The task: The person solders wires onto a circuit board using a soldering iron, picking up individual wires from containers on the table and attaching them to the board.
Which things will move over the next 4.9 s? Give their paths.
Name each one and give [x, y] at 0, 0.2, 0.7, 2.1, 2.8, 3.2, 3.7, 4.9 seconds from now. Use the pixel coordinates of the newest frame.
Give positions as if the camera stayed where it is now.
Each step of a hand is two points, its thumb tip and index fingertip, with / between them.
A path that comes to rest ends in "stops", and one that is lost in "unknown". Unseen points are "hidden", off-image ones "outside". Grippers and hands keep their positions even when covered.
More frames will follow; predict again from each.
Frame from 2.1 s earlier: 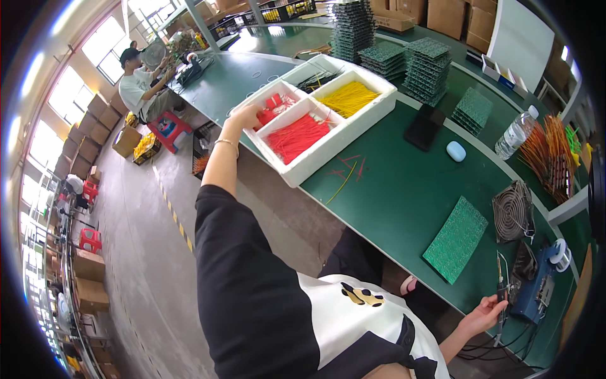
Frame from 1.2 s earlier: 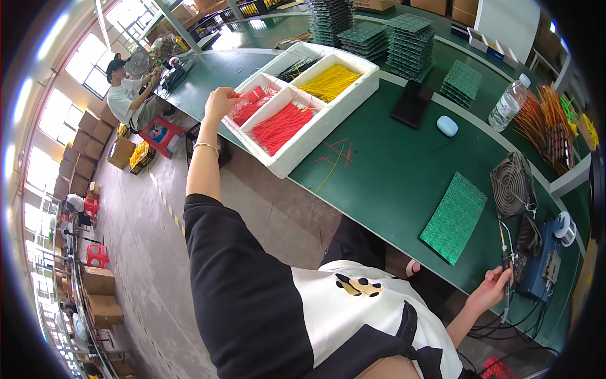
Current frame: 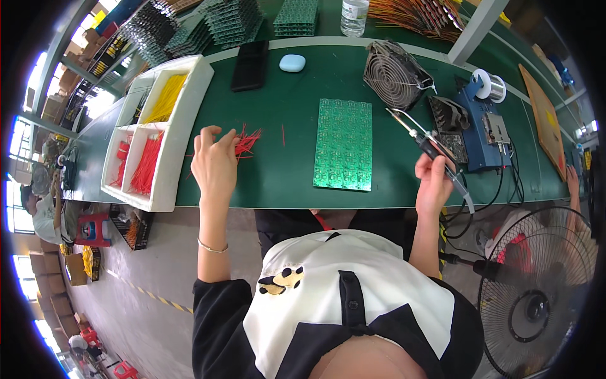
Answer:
soldering iron: [429, 150] [414, 152] [410, 172] [388, 193] [387, 196] [388, 197] [389, 197] [413, 154]
short red wire: hidden hidden [319, 184] [327, 178] [328, 178] [329, 178] [331, 178] [320, 180]
left hand: [236, 139]/[234, 134] [242, 147]/[240, 141] [315, 190]/[315, 185] [316, 186]/[322, 177] [315, 187]/[322, 177] [315, 193]/[323, 177] [316, 194]/[324, 180] [247, 137]/[243, 138]
right hand: [441, 157]/[432, 144] [426, 160]/[414, 146] [400, 179]/[409, 162] [395, 195]/[393, 185] [393, 199]/[397, 192] [394, 200]/[396, 193] [395, 201]/[398, 193] [421, 156]/[420, 153]

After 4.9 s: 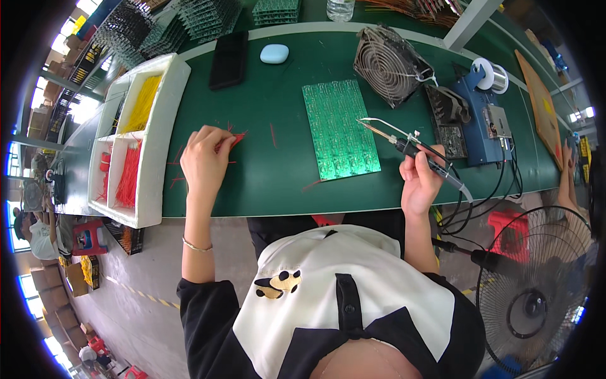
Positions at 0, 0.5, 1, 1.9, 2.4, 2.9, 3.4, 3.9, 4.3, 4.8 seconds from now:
soldering iron: [413, 152] [406, 162] [399, 166] [397, 172] [391, 174] [382, 175] [381, 176] [384, 175] [396, 169] [392, 145]
short red wire: hidden [241, 136] [249, 136] [312, 162] [320, 157] [321, 158] [321, 158] [322, 158] [310, 162] [310, 162]
left hand: [232, 138]/[227, 140] [235, 138]/[231, 139] [247, 137]/[241, 141] [305, 164]/[305, 162] [311, 164]/[312, 160] [311, 167]/[314, 161] [311, 168]/[315, 161] [312, 167]/[315, 162] [307, 162]/[307, 153] [267, 132]/[262, 132]
right hand: [421, 153]/[420, 150] [413, 164]/[415, 160] [410, 165]/[408, 163] [409, 175]/[408, 168] [401, 176]/[400, 171] [390, 178]/[388, 172] [388, 179]/[387, 174] [392, 177]/[391, 172] [406, 174]/[406, 168] [401, 146]/[400, 143]

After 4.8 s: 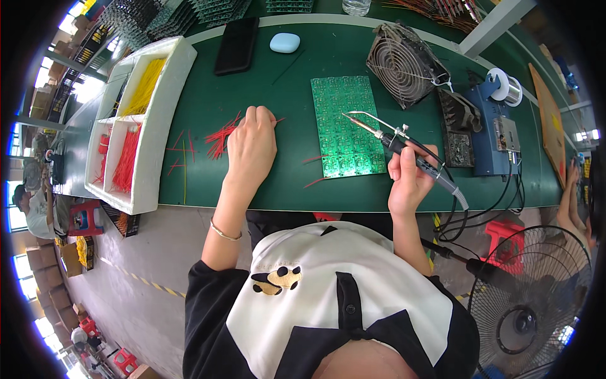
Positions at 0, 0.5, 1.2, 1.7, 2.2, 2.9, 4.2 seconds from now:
soldering iron: [400, 147] [384, 155] [381, 158] [381, 158] [383, 158] [411, 138] [380, 123]
short red wire: [278, 120] [321, 133] [322, 133] [322, 134] [323, 134] [310, 134] [310, 134]
short red wire: hidden hidden hidden hidden hidden [236, 129] [317, 112]
left hand: [270, 123]/[266, 123] [312, 140]/[316, 134] [312, 141]/[317, 133] [312, 141]/[317, 134] [312, 142]/[317, 134] [233, 129]/[230, 125] [307, 114]/[310, 109]
right hand: [409, 149]/[408, 146] [390, 159]/[394, 152] [387, 160]/[390, 155] [384, 162]/[389, 155] [390, 157]/[392, 156] [421, 141]/[420, 138] [387, 127]/[389, 123]

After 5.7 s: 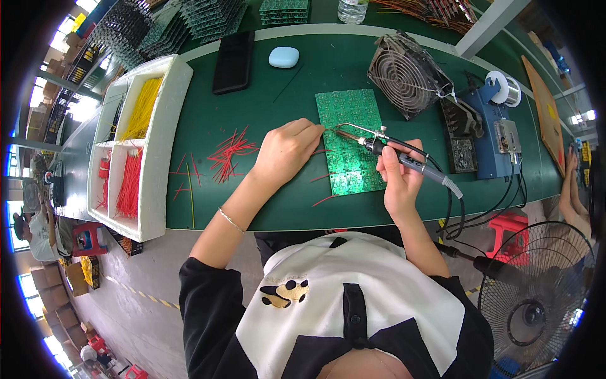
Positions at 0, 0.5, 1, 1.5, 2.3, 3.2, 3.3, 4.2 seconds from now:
soldering iron: [381, 148] [404, 146] [405, 142] [387, 114] [382, 121] stops
short red wire: [327, 129] [314, 134] stops
short red wire: hidden hidden [245, 142] [317, 108] [320, 109] [321, 107] stops
left hand: [317, 137]/[320, 132] [310, 136]/[311, 124] [236, 146]/[232, 148] [298, 113]/[303, 107] [301, 120]/[311, 110] [313, 109]/[315, 104] stops
right hand: [387, 151]/[389, 146] [407, 147]/[409, 143] [413, 141]/[411, 140] [391, 111]/[394, 113] [385, 118]/[390, 122] stops

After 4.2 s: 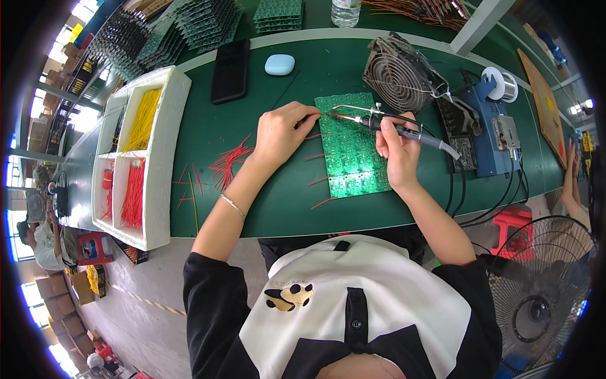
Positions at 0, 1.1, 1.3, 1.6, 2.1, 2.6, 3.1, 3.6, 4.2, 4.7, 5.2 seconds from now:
soldering iron: [379, 124] [379, 122] [383, 121] [381, 132] [424, 128] [445, 160] stops
short red wire: [322, 113] [320, 113] [305, 131] stops
bunch of black wires: [118, 129] [118, 129] [118, 129] [118, 129] [118, 129] [118, 129] [118, 129] [118, 129] [114, 122] [96, 125] [92, 127]
left hand: [313, 117]/[315, 112] [314, 116]/[314, 113] [308, 114]/[310, 99] [216, 152]/[211, 136] [222, 210]/[219, 201] [346, 215]/[356, 196] [98, 163]/[98, 156] [125, 126]/[124, 118] [128, 127]/[124, 126] [112, 121]/[109, 125] [100, 124]/[99, 121]
right hand: [384, 122]/[387, 125] [384, 121]/[388, 123] [387, 119]/[389, 124] [390, 123]/[392, 128] [432, 126]/[427, 126] [452, 160]/[446, 161] stops

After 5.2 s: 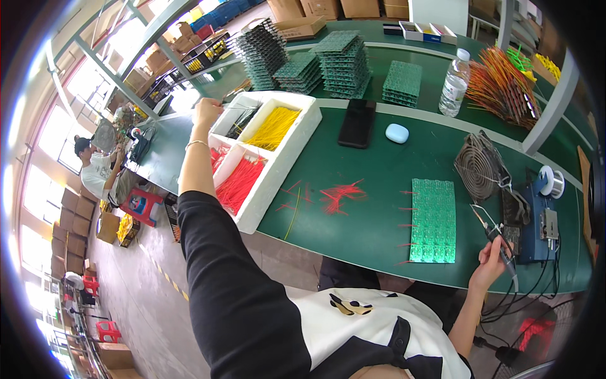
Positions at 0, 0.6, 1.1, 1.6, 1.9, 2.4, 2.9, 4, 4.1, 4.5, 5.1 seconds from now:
soldering iron: [496, 237] [494, 236] [494, 237] [481, 209] [465, 200] [462, 204] [467, 203] [456, 208] stops
bunch of black wires: [227, 107] [216, 92] [319, 97] [400, 192] [397, 173] [386, 167] [407, 172] [401, 181] stops
left hand: [221, 110]/[220, 107] [213, 93]/[212, 91] [267, 94]/[271, 96] [395, 188]/[392, 187] [383, 174]/[382, 173] [366, 164]/[365, 164] [391, 171]/[386, 171] [401, 192]/[398, 192] stops
right hand: [499, 239]/[497, 240] [497, 238]/[494, 241] [499, 239]/[497, 242] [484, 209]/[484, 210] [465, 200]/[467, 200] [465, 203]/[465, 203] [467, 203]/[471, 201] unknown

